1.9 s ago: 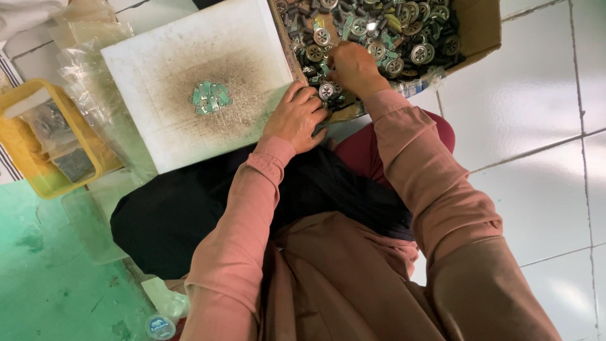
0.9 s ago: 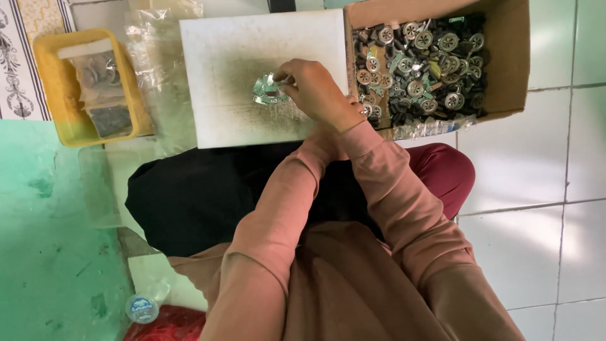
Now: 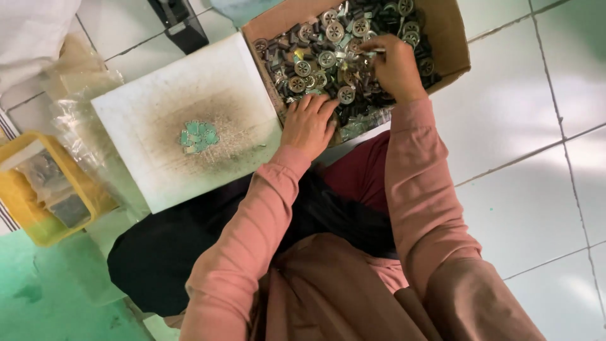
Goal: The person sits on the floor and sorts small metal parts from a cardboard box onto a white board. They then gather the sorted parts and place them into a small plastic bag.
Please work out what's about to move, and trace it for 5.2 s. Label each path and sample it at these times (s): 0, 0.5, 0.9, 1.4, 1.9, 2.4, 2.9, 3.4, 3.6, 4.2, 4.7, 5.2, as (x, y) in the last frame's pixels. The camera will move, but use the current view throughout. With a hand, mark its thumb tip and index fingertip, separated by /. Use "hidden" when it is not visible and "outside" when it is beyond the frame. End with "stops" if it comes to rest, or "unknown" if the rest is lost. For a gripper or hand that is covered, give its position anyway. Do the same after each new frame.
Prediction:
small flat metal piece: hidden hidden hidden hidden hidden hidden (341, 48) (290, 98) (219, 151) (173, 153) hidden hidden
small flat metal piece: hidden hidden hidden hidden hidden hidden (358, 50) (344, 48) (295, 87) (199, 151) hidden hidden
left hand: (333, 120)/(337, 101) (329, 59)/(321, 58) (342, 68)/(328, 67) (328, 68)/(332, 54) (324, 61)/(340, 41) (335, 64)/(332, 57) (342, 53)/(338, 49) (287, 105)/(289, 88) (222, 158)/(216, 144) (193, 173)/(173, 156) (204, 174)/(183, 153) (201, 179)/(187, 159)
right hand: (377, 59)/(360, 48) (390, 43)/(381, 31) (364, 59)/(367, 58) (354, 62)/(354, 50) (362, 58)/(359, 53) (359, 56)/(359, 61) (362, 53)/(360, 54) (346, 52)/(342, 40) (297, 94)/(293, 82) (209, 157)/(195, 146) (201, 169)/(183, 157) (202, 165)/(188, 156)

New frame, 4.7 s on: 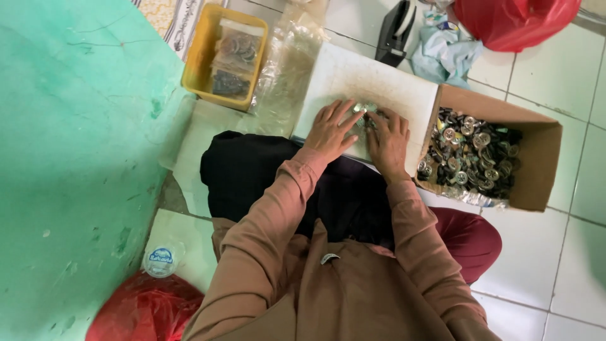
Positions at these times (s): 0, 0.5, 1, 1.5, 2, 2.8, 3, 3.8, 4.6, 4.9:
handful of greenish metal pieces: hidden hidden hidden hidden hidden hidden (466, 149) (457, 144) stops
left hand: (358, 135)/(363, 112) (354, 136)/(363, 117) (355, 138)/(366, 115) (443, 163)/(454, 137) (454, 174)/(462, 159) (443, 156)/(449, 154) (466, 151)/(466, 149) (459, 141)/(464, 140) (461, 134)/(463, 133) (461, 134)/(461, 132)
right hand: (367, 130)/(368, 114) (373, 128)/(372, 116) (376, 131)/(380, 118) (483, 145)/(483, 136) (474, 169)/(468, 168) (471, 168)/(474, 168) (461, 161)/(469, 156) (477, 153)/(475, 153) (453, 160)/(470, 146) (469, 163)/(463, 157)

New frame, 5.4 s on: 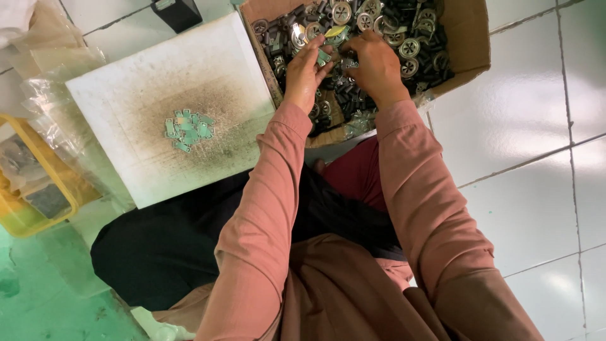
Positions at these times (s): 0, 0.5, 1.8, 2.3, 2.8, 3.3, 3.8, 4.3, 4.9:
handful of greenish metal pieces: (323, 57) (317, 52) (313, 50) (314, 51) (321, 54) (275, 135) (176, 153) hidden hidden
small flat metal piece: hidden hidden hidden hidden (351, 48) (316, 97) (194, 143) hidden hidden
left hand: (316, 49)/(322, 37) (326, 52)/(322, 36) (317, 52)/(315, 35) (316, 49)/(317, 35) (323, 61)/(324, 35) (274, 139)/(272, 112) (171, 155)/(160, 135) (186, 168)/(181, 149) (177, 151)/(148, 134)
right hand: (345, 74)/(346, 49) (354, 65)/(353, 62) (354, 67)/(359, 60) (357, 56)/(353, 43) (353, 45)/(357, 46) (317, 97)/(320, 94) (194, 146)/(193, 141) (188, 162)/(172, 157) (178, 143)/(171, 120)

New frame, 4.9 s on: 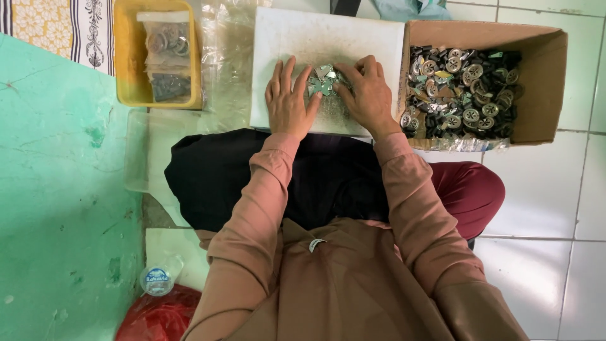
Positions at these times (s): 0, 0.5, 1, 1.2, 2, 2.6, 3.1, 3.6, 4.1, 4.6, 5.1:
small clear plastic bag: hidden hidden hidden hidden hidden (223, 43) (186, 60) (260, 162) (301, 193) (304, 179) (295, 160)
left hand: (318, 92)/(311, 68) (321, 96)/(323, 74) (318, 95)/(308, 69) (285, 98)/(274, 72) (213, 86)/(212, 75) (216, 79)/(219, 68) (182, 84)/(225, 74) (238, 119)/(247, 114) (308, 164)/(305, 141) (312, 170)/(314, 152) (277, 128)/(291, 138)
right hand: (333, 84)/(338, 65) (341, 96)/(339, 80) (343, 96)/(344, 85) (352, 91)/(353, 80) (230, 39)/(219, 20) (228, 18)/(226, 21) (200, 50)/(191, 39) (277, 216)/(280, 200) (316, 164)/(313, 152) (320, 165)/(332, 157) (335, 93)/(345, 70)

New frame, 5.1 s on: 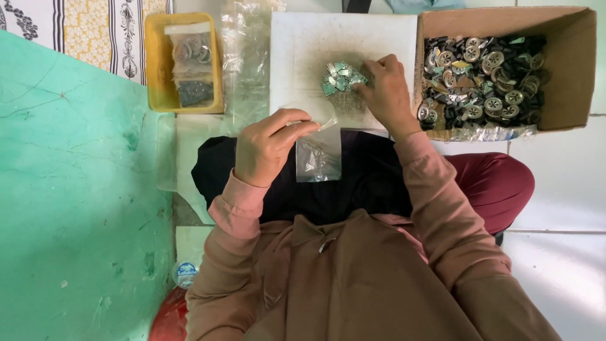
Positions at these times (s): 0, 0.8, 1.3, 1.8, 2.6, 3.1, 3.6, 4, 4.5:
small clear plastic bag: (318, 147) (329, 121) (314, 119) (307, 114) (328, 115) (316, 117) (318, 111) (314, 112) (301, 100)
pinch of small metal pieces: (358, 80) (361, 59) hidden hidden hidden hidden hidden hidden hidden
pinch of small metal pieces: hidden hidden hidden (348, 81) (340, 60) (326, 79) (331, 59) (312, 78) hidden
left hand: (301, 117)/(314, 125) (342, 93)/(348, 95) (314, 94)/(314, 98) (303, 93)/(302, 97) (336, 90)/(334, 94) (323, 85)/(323, 88) (326, 83)/(322, 90) (320, 85)/(320, 92) (293, 76)/(290, 82)
right hand: (355, 86)/(364, 63) (363, 65)/(367, 51) (344, 61)/(342, 46) (354, 80)/(347, 75) (342, 67)/(337, 49) (329, 66)/(313, 52) (336, 59)/(329, 38) (329, 71)/(306, 69) (333, 101)/(354, 62)

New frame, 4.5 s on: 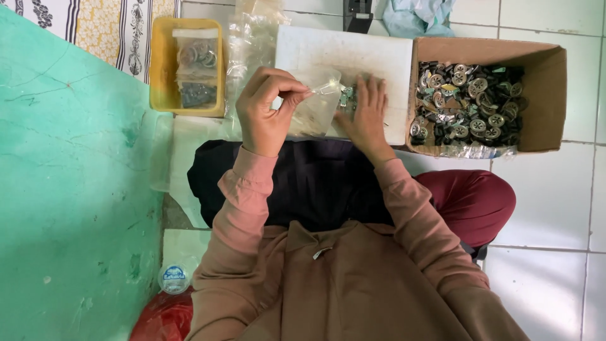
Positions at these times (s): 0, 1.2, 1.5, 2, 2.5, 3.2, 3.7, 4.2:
small clear plastic bag: (314, 104) (331, 93) (324, 97) (319, 101) (312, 97) (313, 85) (341, 92) (342, 92)
pinch of small metal pieces: hidden (371, 81) (381, 62) (323, 74) hidden hidden hidden hidden
left hand: (309, 81)/(306, 87) (328, 79)/(328, 77) (325, 78)/(326, 78) (321, 77)/(321, 81) (314, 75)/(309, 81) (304, 73)/(297, 77) (338, 78)/(334, 80) (339, 81)/(336, 84)
right hand: (335, 112)/(357, 77) (378, 74)/(374, 66) (384, 59)/(385, 47) (332, 73)/(319, 69) (347, 44)/(339, 37) (324, 104)/(319, 99) (364, 93)/(363, 74) (369, 89)/(368, 79)

